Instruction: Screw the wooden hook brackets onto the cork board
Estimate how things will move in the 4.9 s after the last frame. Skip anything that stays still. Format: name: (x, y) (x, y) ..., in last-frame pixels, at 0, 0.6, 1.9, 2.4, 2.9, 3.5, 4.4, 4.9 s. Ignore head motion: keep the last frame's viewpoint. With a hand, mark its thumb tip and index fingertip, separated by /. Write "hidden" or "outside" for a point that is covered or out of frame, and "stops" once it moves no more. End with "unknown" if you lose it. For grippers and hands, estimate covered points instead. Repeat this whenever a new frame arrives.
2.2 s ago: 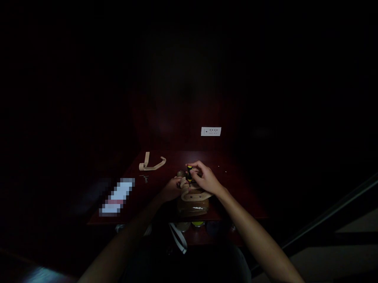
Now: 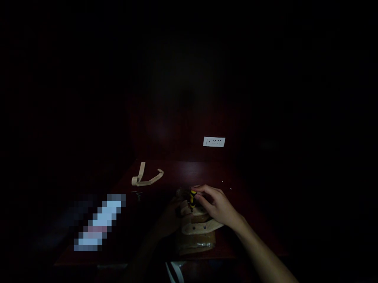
left hand: (192, 215)/(193, 202) (191, 215)/(192, 200) (191, 215)/(192, 201) (192, 215)/(191, 207) (192, 215)/(190, 213) (193, 218)/(190, 213) (193, 215)/(194, 207) (188, 207)/(190, 203)
right hand: (198, 197)/(192, 191) (198, 197)/(192, 192) (196, 198)/(197, 193) (197, 195)/(197, 190) (197, 197)/(195, 189) (193, 198)/(190, 190) (195, 202)/(195, 197) (192, 202)/(193, 199)

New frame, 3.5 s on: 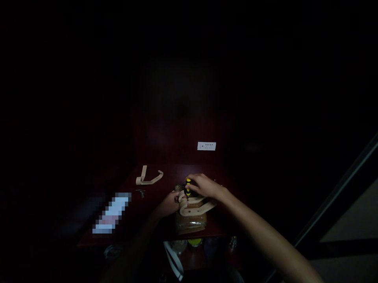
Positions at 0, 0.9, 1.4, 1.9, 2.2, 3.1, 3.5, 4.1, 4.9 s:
yellow and black screwdriver: (188, 187) (189, 190) (189, 189) (188, 183) (205, 173) (218, 198) stops
left hand: (189, 205)/(186, 202) (188, 202)/(189, 197) (184, 198)/(186, 196) (184, 198)/(186, 196) (186, 202)/(187, 198) (175, 198)/(177, 187) (139, 188)/(139, 190) (137, 190)/(138, 192) (139, 183)/(141, 184)
right hand: (187, 187)/(185, 182) (189, 190)/(190, 188) (187, 191)/(188, 190) (189, 184)/(188, 182) (208, 173)/(207, 173) (222, 200)/(220, 200) stops

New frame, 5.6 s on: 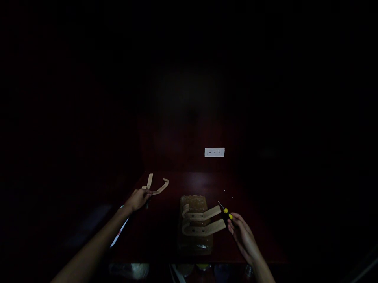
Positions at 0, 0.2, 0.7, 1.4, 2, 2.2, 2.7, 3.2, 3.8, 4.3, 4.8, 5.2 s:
yellow and black screwdriver: (228, 213) (227, 214) (228, 214) (228, 213) (228, 212) (227, 212) (225, 207) (226, 207) (230, 212) (230, 209) (226, 191) (207, 201)
wooden hook bracket: (199, 216) (199, 216) (199, 216) (199, 216) (199, 216) (199, 216) (199, 216) (199, 216) (200, 217) (200, 216) (199, 220) (202, 224)
left hand: (150, 195)/(153, 195) (150, 195)/(151, 195) (149, 193)/(149, 196) (178, 183)/(179, 181) (196, 205)/(196, 204) (193, 201)/(193, 202) (181, 201)/(181, 210) (186, 208)/(183, 219) (184, 212)/(186, 217) (185, 212)/(186, 220) (187, 220)/(189, 216) (187, 222)/(187, 218)
right hand: (233, 218)/(231, 215) (233, 218)/(231, 216) (234, 218)/(232, 216) (234, 218)/(232, 215) (233, 218)/(230, 212) (229, 218)/(225, 212) (216, 207)/(214, 217) (215, 209)/(214, 218) (218, 213)/(213, 210) (217, 210)/(213, 214) (225, 194)/(223, 202) (207, 200)/(207, 201)

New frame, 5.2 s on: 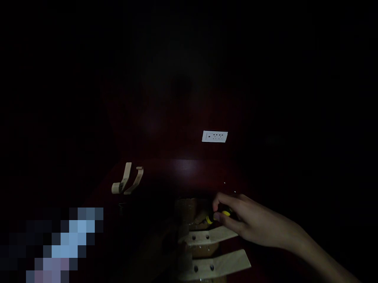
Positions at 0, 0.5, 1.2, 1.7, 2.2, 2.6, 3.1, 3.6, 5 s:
yellow and black screwdriver: (219, 216) (201, 225) hidden hidden (196, 222) (201, 223) (197, 225) (198, 224) (242, 238)
wooden hook bracket: (203, 237) (199, 238) (196, 241) (193, 241) (196, 240) (198, 239) (201, 239) (202, 239) outside
left hand: (183, 241)/(183, 232) (180, 242)/(183, 232) (180, 238)/(182, 232) (179, 240)/(182, 231) (180, 238)/(183, 230) (183, 241)/(180, 240) (184, 241)/(180, 241) (184, 240)/(184, 231) (217, 229)/(217, 224)
right hand: (221, 217)/(217, 215) (206, 228)/(194, 224) unknown

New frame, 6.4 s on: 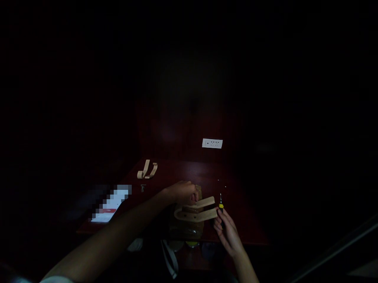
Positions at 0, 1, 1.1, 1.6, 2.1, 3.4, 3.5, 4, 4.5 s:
yellow and black screwdriver: (221, 208) (222, 208) (222, 208) (222, 208) (222, 208) (220, 194) (218, 193) (216, 189) (219, 186)
left hand: (193, 201)/(196, 204) (197, 201)/(196, 202) (197, 201)/(196, 202) (198, 202)/(198, 200) (198, 203)/(196, 201) (196, 204)/(196, 203) (196, 204)/(196, 202) (192, 201)/(198, 203) (199, 189)/(196, 191)
right hand: (219, 212)/(216, 209) (220, 212)/(217, 210) (220, 212)/(216, 210) (220, 212)/(217, 210) (220, 212)/(217, 210) (214, 195)/(214, 200) (212, 194)/(214, 200) (211, 191)/(212, 195) (218, 188)/(214, 189)

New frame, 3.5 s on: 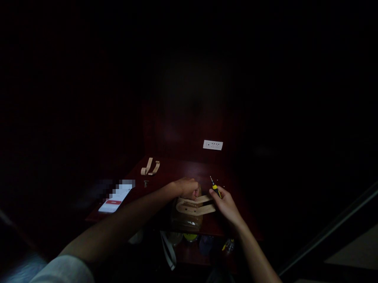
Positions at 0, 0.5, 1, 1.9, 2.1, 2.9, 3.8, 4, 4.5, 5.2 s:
yellow and black screwdriver: (216, 189) (215, 186) (218, 183) (199, 188) (198, 189) (197, 195) stops
left hand: (196, 199)/(196, 198) (192, 196)/(197, 198) (199, 185)/(196, 187) (179, 200)/(183, 192) (185, 202)/(188, 193) (190, 205)/(191, 195) stops
right hand: (211, 190)/(212, 196) (210, 187)/(211, 192) (217, 185)/(213, 186) (194, 193)/(200, 196) (194, 193)/(199, 195) (197, 198)/(197, 199) stops

